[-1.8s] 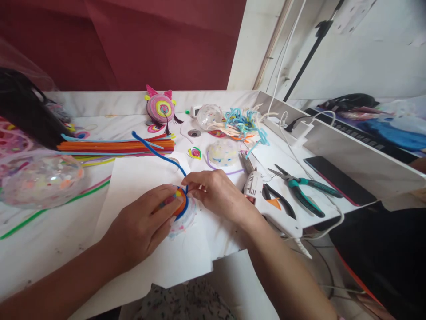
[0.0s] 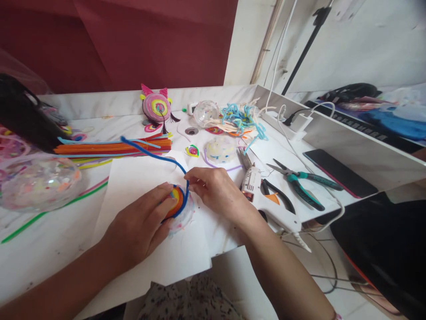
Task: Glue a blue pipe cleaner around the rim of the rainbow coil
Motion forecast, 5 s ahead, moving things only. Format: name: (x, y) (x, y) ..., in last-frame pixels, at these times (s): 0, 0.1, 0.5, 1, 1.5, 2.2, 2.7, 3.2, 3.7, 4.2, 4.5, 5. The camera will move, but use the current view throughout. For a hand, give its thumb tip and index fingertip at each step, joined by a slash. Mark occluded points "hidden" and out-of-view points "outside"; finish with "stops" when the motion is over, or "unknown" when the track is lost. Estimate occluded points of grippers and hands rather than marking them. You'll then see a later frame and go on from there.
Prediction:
blue pipe cleaner: (169, 160) (169, 160) (157, 168) (161, 170) (169, 170) (181, 171) (181, 172) (192, 171) (188, 170) stops
rainbow coil on clear dome: (174, 202) (174, 202) (173, 202) (171, 206) (164, 208) (171, 211) (176, 210) (177, 207) (177, 207) (177, 208) stops
white hot glue gun: (263, 199) (263, 199) (263, 199) (263, 199) (263, 199) (263, 199) (263, 199) (257, 200) (251, 192) (307, 205) (253, 227) (242, 224)
white paper sheet: (152, 227) (152, 227) (152, 227) (152, 226) (149, 236) (156, 240) (154, 239) (159, 234) stops
left hand: (163, 217)/(177, 200) (164, 218)/(177, 200) (164, 215)/(177, 196) (163, 217)/(176, 203) (163, 220)/(170, 186) (167, 224)/(176, 195) (185, 218)/(184, 193) (180, 218)/(184, 191) (179, 218)/(181, 191) (185, 219)/(180, 191) stops
right hand: (193, 184)/(180, 184) (191, 185)/(179, 184) (188, 188)/(173, 186) (191, 195)/(178, 193) (187, 204)/(176, 201) (194, 212)/(185, 203) (192, 211)/(185, 200) (263, 210)/(256, 195) (260, 205)/(253, 195) (297, 229)/(282, 214) (273, 254)/(237, 249) (252, 241)/(228, 261)

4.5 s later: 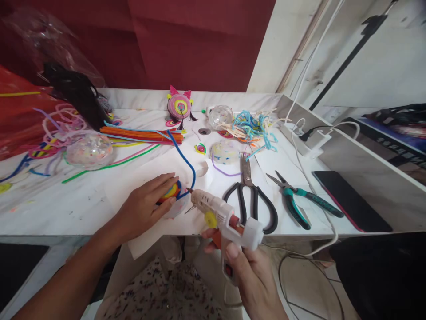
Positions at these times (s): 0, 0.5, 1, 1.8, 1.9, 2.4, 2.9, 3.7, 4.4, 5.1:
white hot glue gun: (225, 219) (219, 216) (220, 216) (219, 217) (220, 215) (220, 216) (220, 215) (215, 202) (219, 216) (218, 209)
right hand: (226, 236)/(207, 232) (218, 226)/(199, 240) (217, 223)/(207, 251) (221, 223)/(207, 252) (221, 222)/(207, 250) (219, 222)/(208, 253) (219, 222)/(208, 252) (215, 205)/(206, 236) (214, 229)/(208, 258) (214, 220)/(208, 250)

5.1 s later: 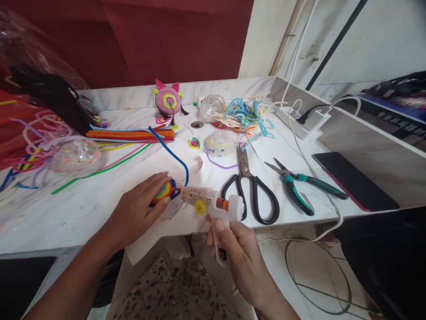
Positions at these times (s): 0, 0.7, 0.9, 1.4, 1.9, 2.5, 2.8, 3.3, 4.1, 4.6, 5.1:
blue pipe cleaner: (178, 159) (178, 158) (178, 159) (179, 159) (179, 159) (179, 158) (180, 159) (180, 161) (167, 159) (161, 160) (152, 163)
white hot glue gun: (216, 205) (211, 198) (214, 202) (220, 209) (236, 221) (246, 181) (245, 180) (250, 190) stops
white paper sheet: (148, 207) (148, 207) (148, 207) (148, 207) (148, 207) (148, 207) (148, 207) (148, 207) (153, 200) (156, 198) (156, 196)
left hand: (169, 199)/(171, 178) (168, 199)/(171, 177) (168, 198)/(171, 177) (170, 200)/(172, 177) (166, 198)/(170, 175) (167, 197)/(171, 177) (169, 197)/(172, 179) (168, 197)/(175, 179) (165, 200)/(173, 181) (161, 199)/(172, 189) (158, 200)/(172, 194)
right hand: (211, 217)/(208, 249) (206, 203)/(208, 238) (210, 209)/(210, 246) (215, 221)/(205, 245) (236, 236)/(215, 246) (247, 198)/(247, 182) (249, 199)/(245, 186) (186, 180)/(179, 181) (173, 179)/(178, 183) (170, 178)/(174, 182) (167, 179)/(170, 183)

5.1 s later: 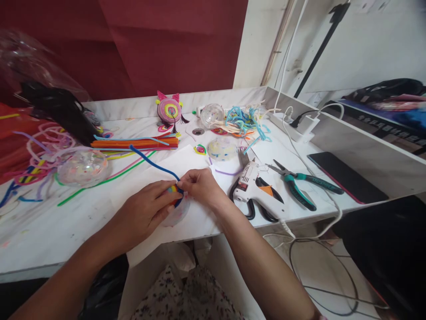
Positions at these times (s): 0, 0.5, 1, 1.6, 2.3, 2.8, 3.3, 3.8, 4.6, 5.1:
blue pipe cleaner: (161, 169) (151, 172) (152, 171) (154, 170) (149, 173) (150, 171) (144, 173) (145, 171) (147, 164) (138, 181)
rainbow coil on clear dome: (172, 195) (166, 198) (167, 198) (166, 198) (164, 198) (164, 199) (162, 200) (161, 201) (156, 201) (156, 201)
white paper sheet: (168, 201) (163, 200) (164, 199) (164, 199) (164, 199) (164, 199) (164, 200) (168, 202) (173, 207) (175, 207)
left hand: (171, 204)/(182, 198) (161, 209)/(174, 203) (162, 209)/(175, 203) (160, 206)/(167, 204) (155, 209)/(173, 204) (157, 209)/(175, 204) (156, 210)/(174, 206) (154, 210)/(172, 206) (162, 209)/(162, 186) (156, 207)/(152, 193)
right hand: (176, 184)/(180, 188) (170, 187)/(174, 192) (167, 188)/(175, 191) (172, 188)/(172, 191) (171, 190)/(175, 184) (171, 192)/(172, 189) (175, 194)/(163, 197) (172, 191)/(167, 196) (172, 193)/(163, 195) (171, 193)/(163, 196)

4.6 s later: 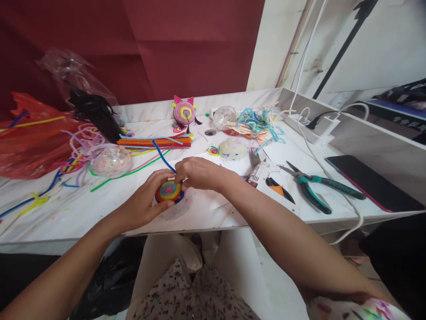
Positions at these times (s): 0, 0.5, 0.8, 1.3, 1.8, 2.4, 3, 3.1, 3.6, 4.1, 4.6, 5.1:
blue pipe cleaner: (164, 159) (156, 173) (157, 172) (163, 165) (164, 166) (164, 169) (165, 167) (166, 167) (166, 167) (168, 165) (174, 162) (175, 161)
left hand: (175, 199)/(176, 179) (170, 198)/(167, 186) (172, 196)/(169, 184) (167, 192)/(169, 177) (175, 193)/(173, 178) (175, 191)/(173, 178) (175, 191)/(174, 178) stops
right hand: (185, 186)/(177, 188) (184, 187)/(177, 189) (183, 187)/(180, 188) (181, 181)/(180, 183) (183, 185)/(180, 186) (185, 186)/(181, 189) (186, 185)/(179, 189) (186, 185)/(179, 189) (189, 181)/(178, 189) (190, 181)/(176, 184) (191, 176)/(177, 176) (192, 176)/(178, 178)

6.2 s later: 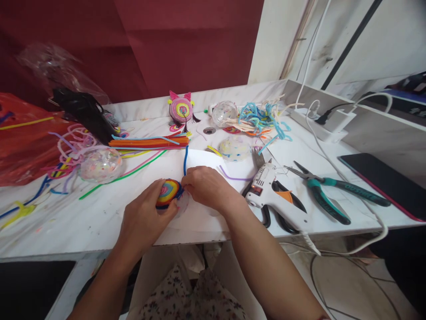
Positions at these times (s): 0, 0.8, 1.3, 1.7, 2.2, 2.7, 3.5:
blue pipe cleaner: (185, 165) (171, 166) (175, 167) (177, 166) (178, 169) stops
white paper sheet: (188, 200) (188, 200) (186, 210) (187, 214) stops
left hand: (169, 198)/(168, 182) (170, 199)/(171, 186) (167, 201)/(169, 180) (167, 203)/(171, 182) (160, 201)/(169, 179) (160, 197)/(170, 178) (172, 199)/(173, 179)
right hand: (189, 184)/(183, 189) (185, 188)/(174, 188) (180, 190)/(176, 190) (180, 191)/(175, 194) (182, 194)/(173, 191) stops

